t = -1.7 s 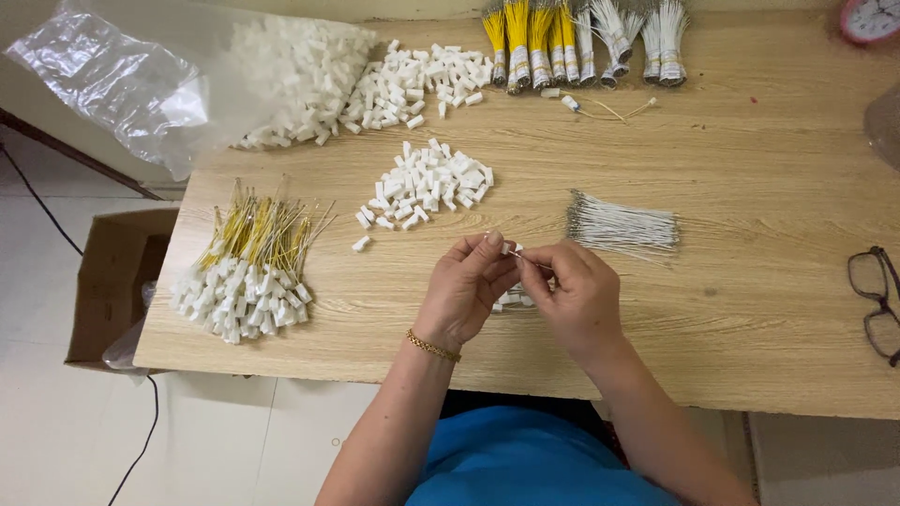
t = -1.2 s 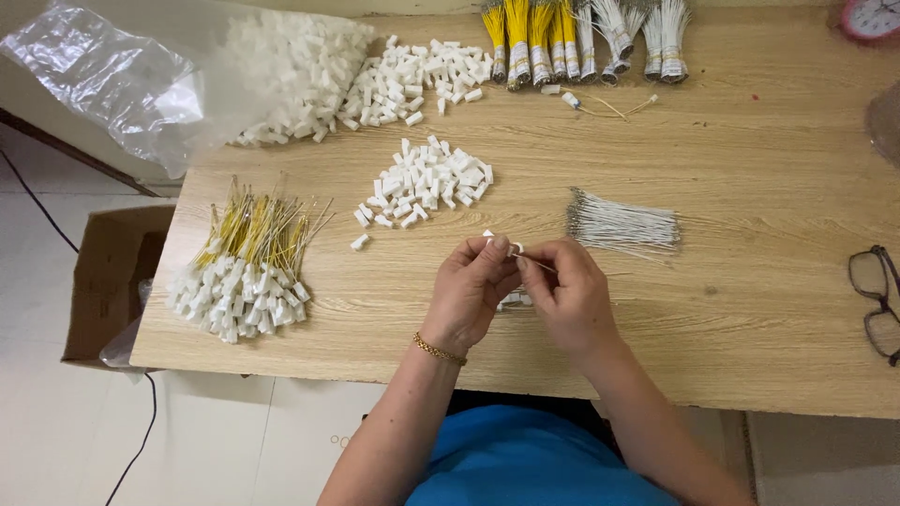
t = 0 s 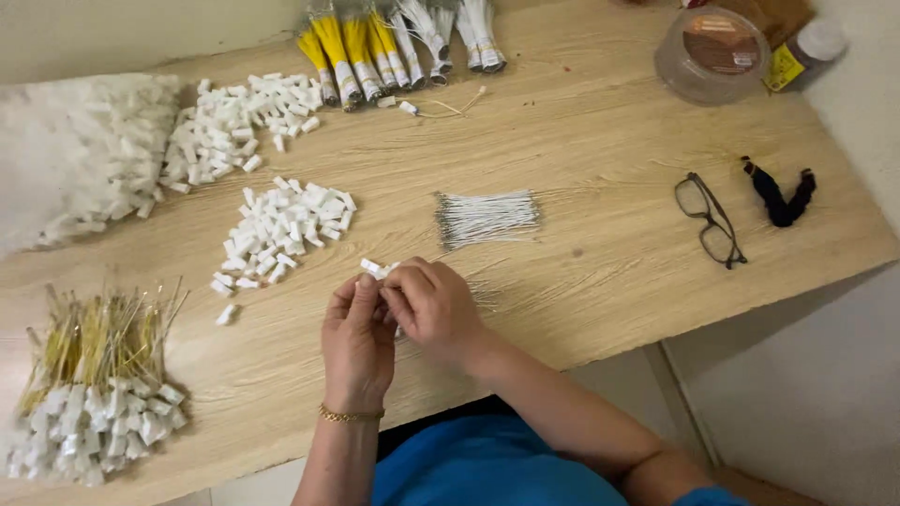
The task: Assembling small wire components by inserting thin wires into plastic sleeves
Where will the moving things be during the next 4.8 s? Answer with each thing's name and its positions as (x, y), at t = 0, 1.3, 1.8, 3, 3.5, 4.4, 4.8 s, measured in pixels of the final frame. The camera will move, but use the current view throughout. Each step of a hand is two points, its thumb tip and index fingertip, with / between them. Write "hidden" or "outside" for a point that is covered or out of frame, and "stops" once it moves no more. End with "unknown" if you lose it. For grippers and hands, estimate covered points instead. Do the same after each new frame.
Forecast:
bundle of white wires: (487, 211) (492, 181) (511, 168) (542, 163) (517, 203) (518, 211) (535, 192)
bundle of white wires: (487, 225) (490, 188) (510, 174) (539, 169) (515, 208) (516, 216) (551, 224)
bunch of white wires with sleeves: (471, 298) (404, 300) (403, 274) (399, 187) stops
small heap of white plastic sleeves: (285, 229) (285, 229) (285, 229) (253, 237) (248, 256) (264, 265) (264, 265)
left hand: (367, 279)/(364, 281) (452, 340)/(443, 276) (443, 274)/(446, 257) (344, 218)/(336, 199) (333, 268)/(329, 258) (536, 284)/(533, 237) (547, 284)/(533, 231)
right hand: (383, 290)/(389, 289) (498, 200)/(505, 178) (517, 182)/(525, 168) (554, 174)/(556, 164) (531, 212)/(533, 201) (530, 222)/(535, 210) (544, 202)/(545, 193)

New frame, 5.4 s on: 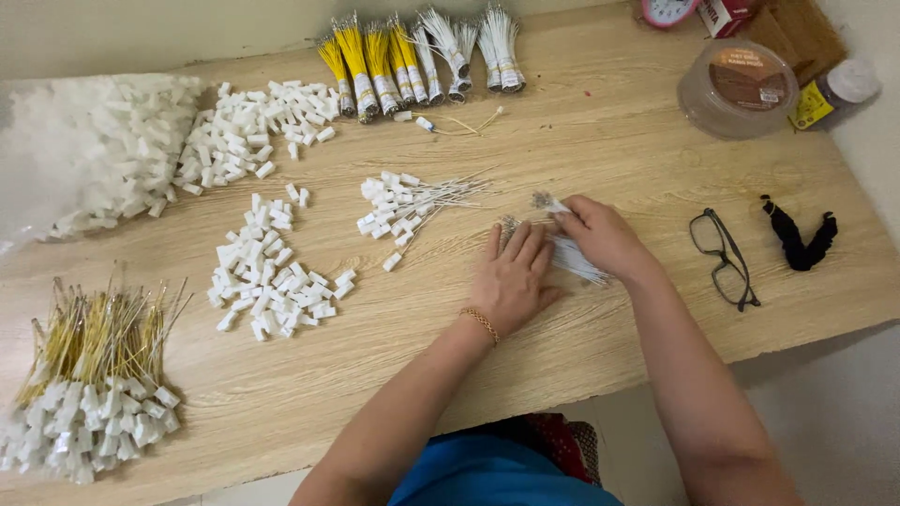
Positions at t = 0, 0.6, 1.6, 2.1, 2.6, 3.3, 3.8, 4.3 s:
bundle of white wires: (551, 205) (607, 198) (445, 285) (419, 303) (423, 303) (437, 310) (428, 316) (420, 320)
bundle of white wires: (568, 254) (560, 257) (545, 261) stops
white plastic sleeve: hidden hidden hidden hidden hidden (410, 310) (391, 307) (392, 310)
left hand: (560, 295)/(551, 245) (533, 271)/(532, 233) (343, 273)/(339, 267) (378, 312)/(380, 293) (393, 311)/(397, 307) (398, 311)/(406, 304) (380, 307)/(379, 293) (379, 310)/(378, 297)
right hand: (557, 218)/(559, 220) (602, 206)/(602, 224) (433, 300)/(441, 302) (404, 317)/(418, 330) (405, 316)/(420, 327) (415, 316)/(427, 325) (417, 321)/(427, 318) (410, 327)/(418, 325)

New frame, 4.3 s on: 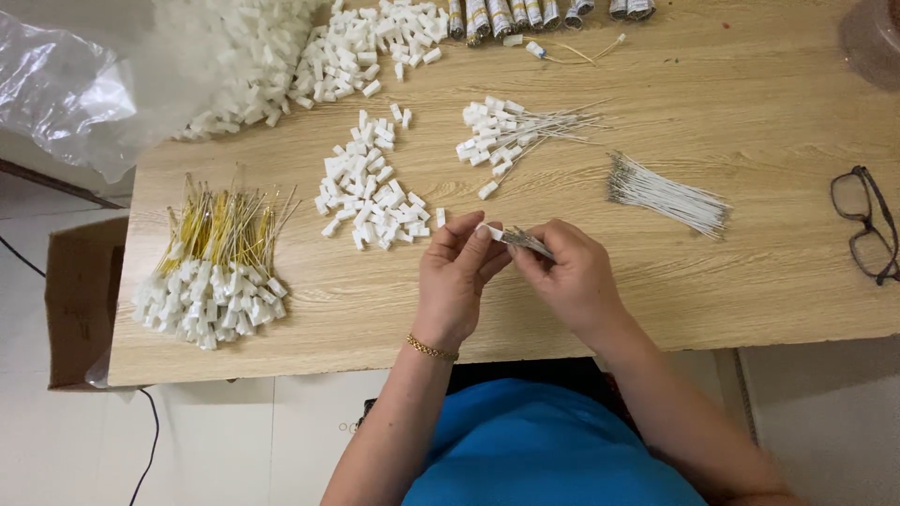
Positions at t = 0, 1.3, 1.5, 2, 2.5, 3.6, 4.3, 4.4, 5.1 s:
bundle of white wires: (526, 242) (522, 239) (519, 240) (628, 182) (530, 222) (506, 230) (517, 233) (528, 229) (531, 250)
white plastic sleeve: (494, 232) (492, 237) (490, 236) hidden hidden (493, 209) stops
white plastic sleeve: hidden hidden hidden hidden hidden (473, 248) (492, 251) (493, 250) (487, 245)
left hand: (482, 230)/(480, 219) (483, 232)/(476, 226) (491, 233)/(485, 227) (512, 237)/(506, 225) (456, 223)/(452, 218) (478, 252)/(478, 235) (484, 240)/(493, 243) (480, 239)/(492, 244) (476, 236)/(485, 231)
right hand: (515, 247)/(524, 246) (515, 245)/(521, 242) (515, 247)/(521, 245) (616, 194)/(606, 202) (523, 233)/(525, 231) (499, 243)/(500, 237) (507, 241)/(511, 251) (510, 232)/(510, 250) (516, 253)/(517, 249)

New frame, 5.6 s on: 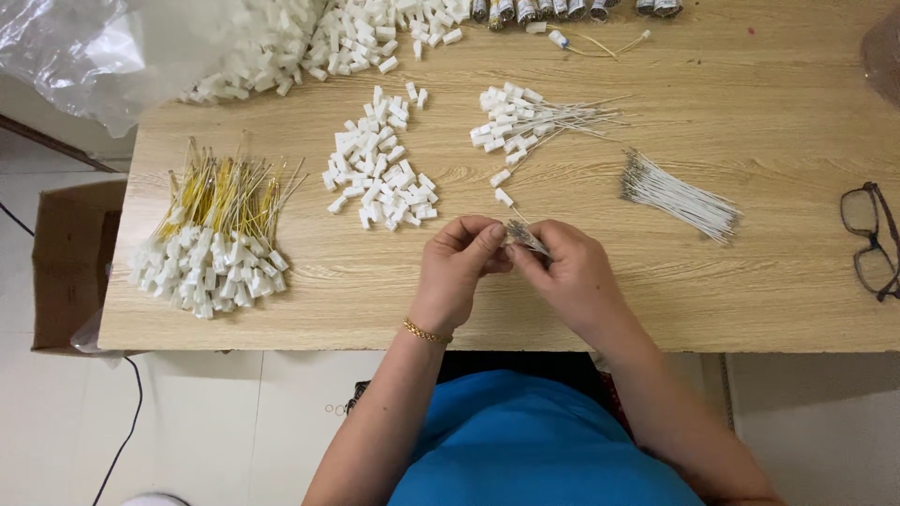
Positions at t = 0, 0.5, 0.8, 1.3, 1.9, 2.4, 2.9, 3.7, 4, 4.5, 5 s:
bundle of white wires: (526, 236) (516, 236) (588, 208) (566, 212) (536, 225) (548, 226) (551, 223) (558, 225) (556, 234) (548, 241) (543, 243)
left hand: (497, 229)/(497, 229) (505, 224)/(504, 227) (517, 224)/(507, 218) (450, 184)/(437, 183) (508, 225)/(507, 219) (507, 223)/(510, 225) (501, 225)/(503, 218) (523, 250)/(525, 227) (496, 230)/(504, 214) (494, 226)/(494, 213) (489, 224)/(488, 208)
right hand: (513, 251)/(519, 243) (517, 247)/(517, 241) (573, 200)/(564, 204) (550, 214)/(552, 234) (525, 228)/(526, 235) (526, 231)/(532, 237) (535, 229)/(536, 238) (523, 235)/(527, 235) (529, 239)/(534, 238) (525, 242)/(535, 243) (530, 245)/(541, 242)

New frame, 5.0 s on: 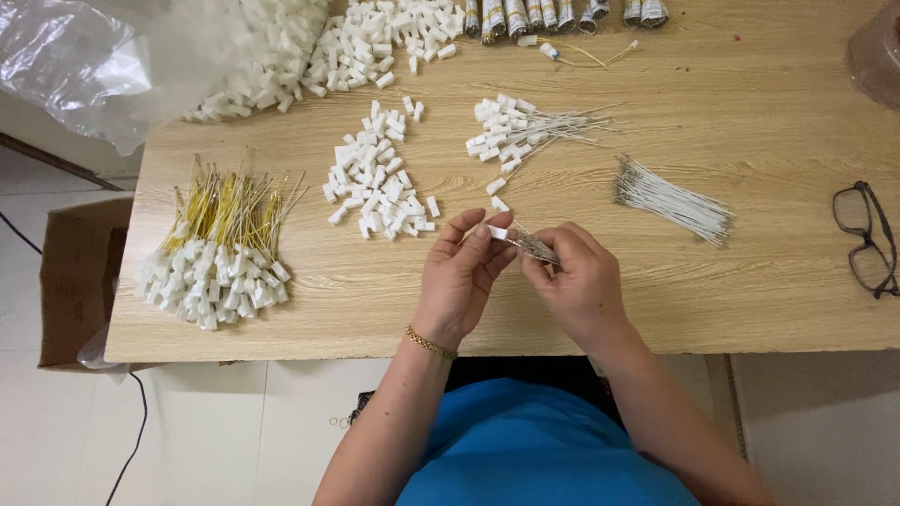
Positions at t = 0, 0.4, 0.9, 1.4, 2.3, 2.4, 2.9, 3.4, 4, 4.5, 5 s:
bundle of white wires: (536, 247) (527, 244) (521, 245) (592, 204) (529, 229) (530, 228) (539, 228) (532, 236) (551, 240) (537, 250) (535, 245)
white plastic sleeve: (498, 232) (496, 235) (506, 239) (516, 242) stops
left hand: (483, 230)/(482, 215) (484, 230)/(487, 220) (497, 233)/(499, 225) (463, 209)/(458, 194) (507, 238)/(505, 231) (504, 238)/(505, 235) (505, 235)/(508, 236) (494, 242)/(497, 241) (485, 235)/(488, 229) (491, 235)/(491, 225) (495, 234)/(495, 223)
right hand: (523, 250)/(534, 246) (519, 249)/(521, 242) (524, 251)/(523, 243) (582, 206)/(580, 214) (517, 235)/(522, 253) (518, 232)/(523, 254) (520, 230)/(524, 242) (512, 248)/(513, 250) (528, 245)/(531, 247) (519, 254)/(530, 257) (526, 252)/(528, 247)

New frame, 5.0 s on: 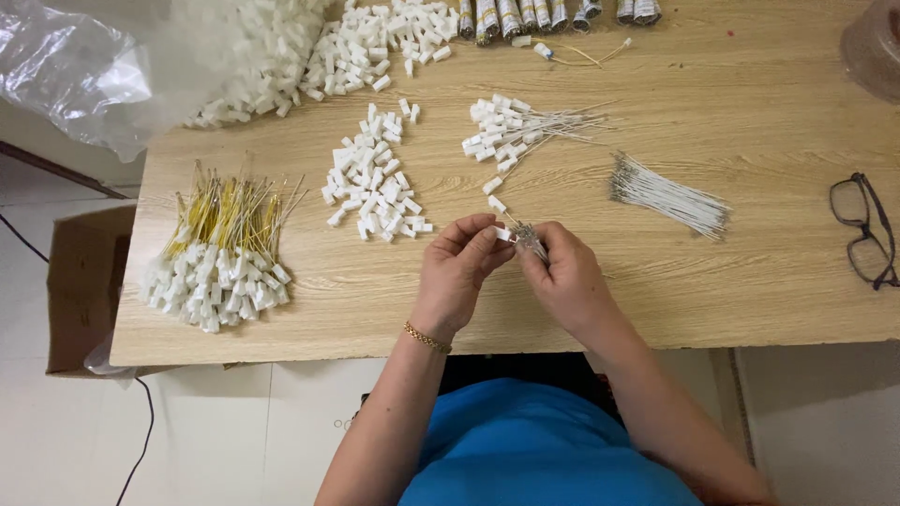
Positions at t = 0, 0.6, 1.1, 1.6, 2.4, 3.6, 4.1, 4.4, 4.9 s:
bundle of white wires: (532, 240) (589, 210) (591, 217) (564, 231) (549, 219) (563, 172) (562, 182) (561, 189) (555, 210)
white plastic sleeve: (502, 233) (500, 245) (498, 255) stops
white plastic sleeve: hidden hidden hidden hidden hidden (505, 204) (498, 181) (497, 179) (507, 200)
left hand: (493, 231)/(492, 220) (499, 234)/(495, 223) (531, 363)/(519, 366) (493, 381)/(503, 366) (488, 318)/(505, 313) (502, 186)/(507, 191) (503, 194)/(504, 165) (496, 195)/(497, 167) (498, 202)/(506, 188)
right hand: (522, 247)/(525, 242) (579, 206)/(563, 218) (572, 220)/(577, 238) (550, 237)/(556, 258) (533, 225)/(537, 239) (542, 169)/(537, 187) (532, 192)/(536, 190) (529, 186)/(534, 185) (532, 216)/(537, 206)

